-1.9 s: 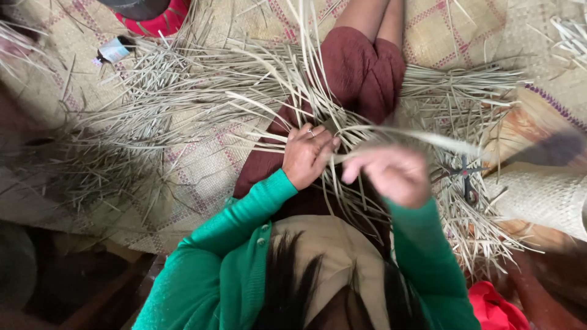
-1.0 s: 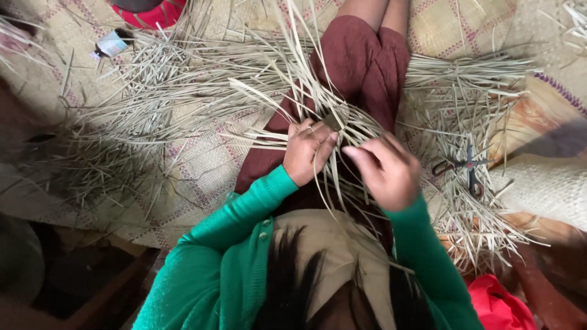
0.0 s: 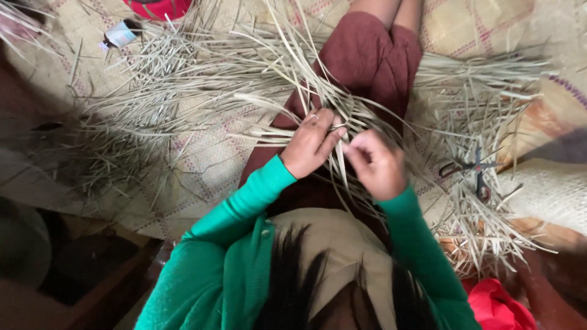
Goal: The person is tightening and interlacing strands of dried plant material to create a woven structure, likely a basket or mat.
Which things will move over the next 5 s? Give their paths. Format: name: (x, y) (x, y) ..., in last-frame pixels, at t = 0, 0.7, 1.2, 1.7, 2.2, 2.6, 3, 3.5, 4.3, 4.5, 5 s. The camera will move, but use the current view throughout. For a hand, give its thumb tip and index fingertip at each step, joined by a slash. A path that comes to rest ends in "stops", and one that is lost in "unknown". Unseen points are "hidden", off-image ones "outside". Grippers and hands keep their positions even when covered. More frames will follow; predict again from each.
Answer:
partly woven straw piece: (339, 131) (339, 134) (344, 134) (342, 139) (332, 139) (336, 135) (337, 125) (372, 121) (398, 98) (409, 88) (346, 96)
left hand: (345, 133)/(337, 128) (338, 129)/(337, 131) (345, 140)/(339, 139) (339, 148)/(331, 152) (312, 179)/(314, 136) (305, 136)/(329, 131) (317, 95)/(365, 85) (351, 101)/(359, 80) (387, 81)/(392, 60) (371, 34)/(388, 17) (289, 13)/outside
right hand: (343, 146)/(350, 148) (349, 135)/(343, 136) (353, 154)/(343, 150) (323, 182)/(360, 104) (324, 177)/(359, 99) (321, 163)/(353, 96) (335, 150)/(331, 129) (342, 154)/(367, 115) (358, 130)/(365, 115) (400, 136)/(421, 100) (360, 144)/(360, 117)

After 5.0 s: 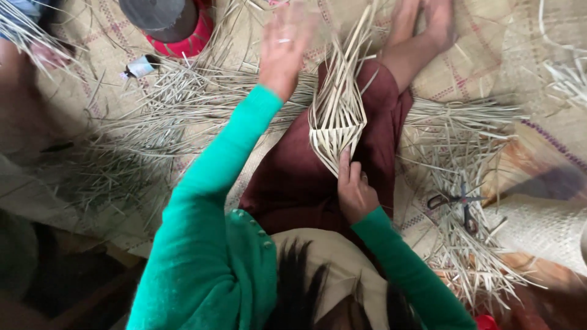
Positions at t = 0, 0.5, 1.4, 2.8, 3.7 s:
partly woven straw piece: (337, 130) (321, 131) (318, 136) (318, 134) (325, 137)
left hand: (290, 60)/(313, 16) (326, 131)/(296, 110) (305, 113)/(304, 117) (314, 136)/(304, 121) (312, 150)/(319, 143)
right hand: (348, 174)/(348, 149) (343, 177)/(338, 153) (326, 144)/(336, 142) (328, 148)/(334, 144) (347, 138)/(352, 127)

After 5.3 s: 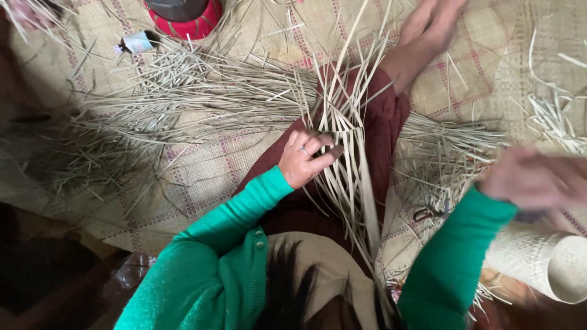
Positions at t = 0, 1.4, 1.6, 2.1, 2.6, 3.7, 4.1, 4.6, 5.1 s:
partly woven straw piece: (341, 138) (342, 133) (339, 134) (328, 136) (327, 139) (332, 134) (325, 140) (329, 138) (323, 139)
left hand: (335, 153)/(340, 148) (340, 134)/(329, 133) (340, 132)/(335, 126) (317, 101)/(312, 104) (282, 80)/(271, 56) (314, 84)/(328, 81) (287, 89)/(301, 85) (330, 129)/(328, 123) (307, 138)/(305, 133)
right hand: (506, 148)/(532, 170) (335, 141)/(343, 132) (333, 141)/(345, 134) (339, 127)/(343, 134) (341, 126)/(346, 134) (337, 134)/(346, 129) (331, 140)/(339, 137) (338, 130)/(337, 134) (336, 128)/(336, 133)

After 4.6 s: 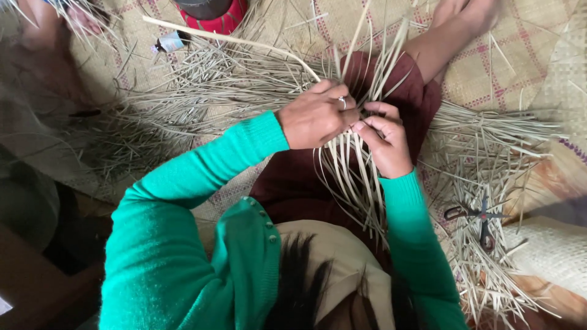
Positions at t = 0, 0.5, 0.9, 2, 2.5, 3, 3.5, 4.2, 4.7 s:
partly woven straw piece: (349, 134) (343, 135) (355, 127) (354, 129) (345, 128) (350, 132) (361, 137) (359, 138) (358, 142)
left hand: (350, 124)/(347, 118) (326, 134)/(325, 129) (337, 126)/(339, 123) (348, 128)/(349, 121) (338, 132)/(339, 131) (341, 130)/(345, 132) (353, 138)/(353, 137) (353, 132)/(352, 132) (359, 141)/(351, 141)
right hand: (358, 126)/(357, 130) (356, 125)/(356, 130) (368, 119)/(368, 123) (356, 124)/(355, 121) (345, 121)/(343, 122) (340, 137)/(337, 135) (365, 124)/(360, 118) (364, 126)/(365, 124) (356, 126)/(358, 124)

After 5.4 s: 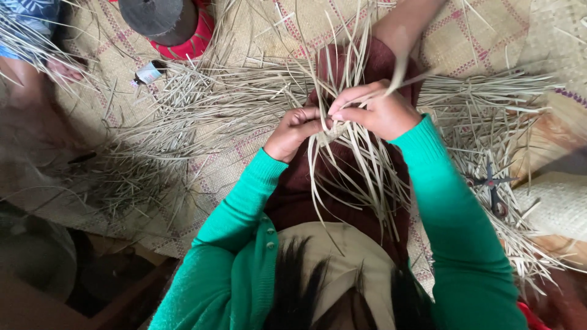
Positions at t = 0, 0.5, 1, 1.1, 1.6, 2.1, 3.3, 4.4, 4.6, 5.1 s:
partly woven straw piece: (336, 131) (337, 130) (335, 130) (332, 133) (333, 133) (334, 134) (325, 119) (329, 123) (331, 120) (334, 124)
left hand: (329, 124)/(331, 125) (332, 123)/(334, 125) (329, 119)/(331, 117) (327, 116)/(328, 116) (332, 125)/(334, 123) (336, 131)/(336, 128) (328, 98)/(321, 106) (328, 87)/(328, 102) (332, 93)/(325, 112) (318, 80)/(315, 117)
right hand: (335, 118)/(335, 115) (330, 105)/(332, 94) (336, 118)/(336, 113) (334, 123)/(334, 120) (341, 131)/(338, 131) (342, 142)/(337, 141) (334, 111)/(325, 94) (319, 134)/(309, 120) (320, 165)/(319, 160) (304, 167)/(298, 161)

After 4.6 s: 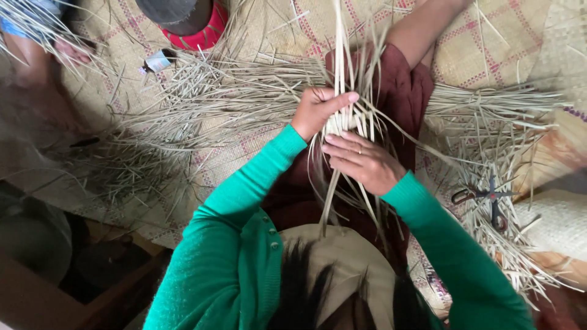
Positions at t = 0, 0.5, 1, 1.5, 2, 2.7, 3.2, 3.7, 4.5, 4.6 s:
partly woven straw piece: (347, 121) (350, 126) (349, 132) (364, 129) (361, 132) (360, 139) (360, 149) (359, 138) (353, 147) (353, 147)
left hand: (350, 95)/(341, 113) (339, 80)/(331, 117) (307, 73)/(318, 97) (349, 122)/(350, 113) (353, 119)/(346, 125) (362, 135)/(352, 143) (364, 154)/(366, 149) (346, 145)/(354, 139) (344, 142)/(347, 147) (347, 140)/(347, 148)
right hand: (333, 166)/(332, 160) (316, 167)/(311, 160) (344, 179)/(345, 173) (358, 177)/(357, 174) (371, 192)/(367, 187) (361, 153)/(373, 143) (359, 140)/(361, 150) (301, 155)/(302, 147) (366, 147)/(359, 143) (370, 149)/(360, 140)

